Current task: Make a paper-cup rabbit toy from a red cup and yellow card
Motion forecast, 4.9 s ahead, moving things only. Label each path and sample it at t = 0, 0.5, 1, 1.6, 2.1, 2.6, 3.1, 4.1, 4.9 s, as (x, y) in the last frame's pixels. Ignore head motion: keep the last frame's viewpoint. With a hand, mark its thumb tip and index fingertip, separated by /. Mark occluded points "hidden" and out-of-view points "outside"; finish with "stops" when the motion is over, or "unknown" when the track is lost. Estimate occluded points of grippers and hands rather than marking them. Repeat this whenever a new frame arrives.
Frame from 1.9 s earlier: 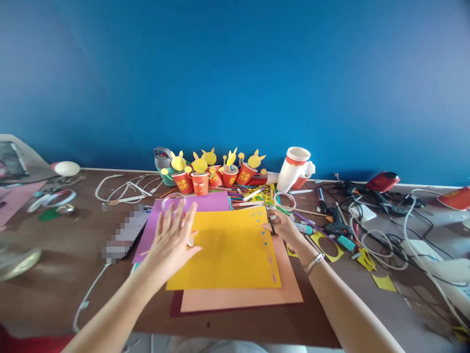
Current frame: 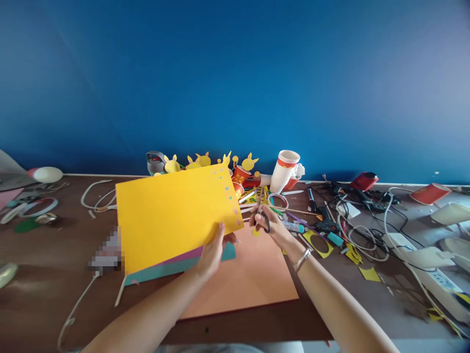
large yellow card sheet: (176, 217) (182, 223) (187, 228) (183, 216) (186, 217) (189, 217) (190, 216) (189, 218) (195, 219)
black-handled scissors: (261, 211) (244, 235) (242, 235) (243, 218) (243, 221) stops
right hand: (256, 214)/(256, 212) (240, 242)/(236, 240) (238, 240)/(236, 241) (239, 223)/(236, 223) (239, 224)/(237, 225) (238, 225)/(238, 226) (238, 224)/(237, 224) (235, 233)/(236, 232) (236, 230)/(240, 222)

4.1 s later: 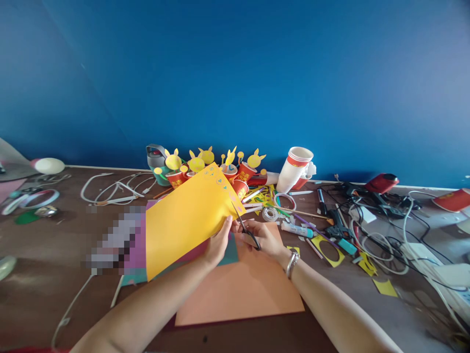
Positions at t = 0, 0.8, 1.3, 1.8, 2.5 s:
black-handled scissors: (245, 228) (247, 226) (248, 224) (249, 222) (254, 218)
left hand: (231, 216)/(236, 226) (240, 225)/(244, 236) (240, 228)/(242, 243) (240, 227)/(242, 240) (247, 235)/(246, 247)
right hand: (239, 237)/(239, 235) (240, 233)/(244, 224) (243, 232)/(247, 220) (246, 232)/(245, 215) (249, 226)/(249, 202)

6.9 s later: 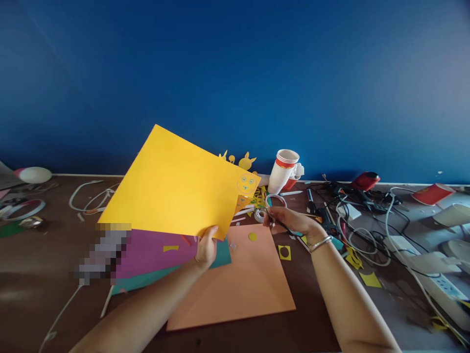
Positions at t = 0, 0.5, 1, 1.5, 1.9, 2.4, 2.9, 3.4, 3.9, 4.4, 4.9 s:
large yellow card sheet: hidden (178, 190) (183, 224) (182, 246) stops
black-handled scissors: (279, 222) (270, 199) (290, 191) (271, 198) (254, 215) (237, 236) (236, 236) (238, 234) stops
yellow card strip with drawn shapes: hidden (253, 213) (269, 199) (256, 216) (227, 207) (207, 207) (209, 207) (214, 207) stops
right hand: (268, 231)/(266, 222) (258, 204)/(263, 202) (276, 192)/(283, 191) (260, 204)/(264, 199) (242, 215)/(246, 214) (228, 244)/(230, 242) (229, 243)/(230, 241) (231, 241)/(231, 241) stops

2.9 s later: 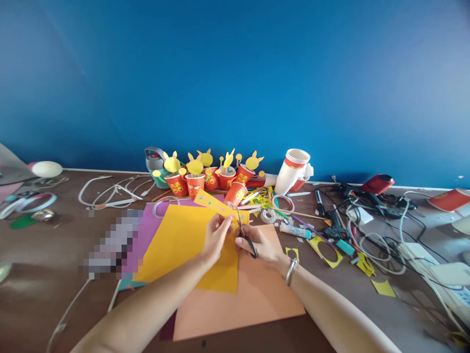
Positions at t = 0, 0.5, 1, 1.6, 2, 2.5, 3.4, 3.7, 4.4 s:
yellow card strip with drawn shapes: (216, 206) (221, 206) (222, 204) (223, 205) (222, 204) (223, 202) stops

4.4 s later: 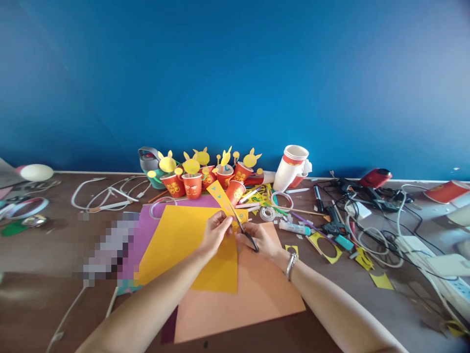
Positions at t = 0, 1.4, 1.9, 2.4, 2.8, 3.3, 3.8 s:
yellow card strip with drawn shapes: (223, 200) (228, 201) (228, 200) (231, 199) (233, 199) (247, 202) (251, 217)

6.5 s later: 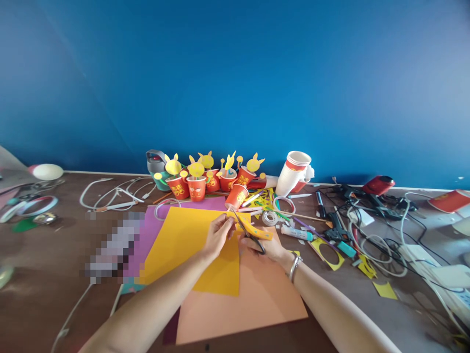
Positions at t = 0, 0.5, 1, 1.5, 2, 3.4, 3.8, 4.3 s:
yellow card strip with drawn shapes: (253, 229) (256, 231) (255, 231) (255, 230) (245, 219) stops
small yellow card ear cutout: hidden hidden hidden (233, 217) (225, 224) (236, 221) stops

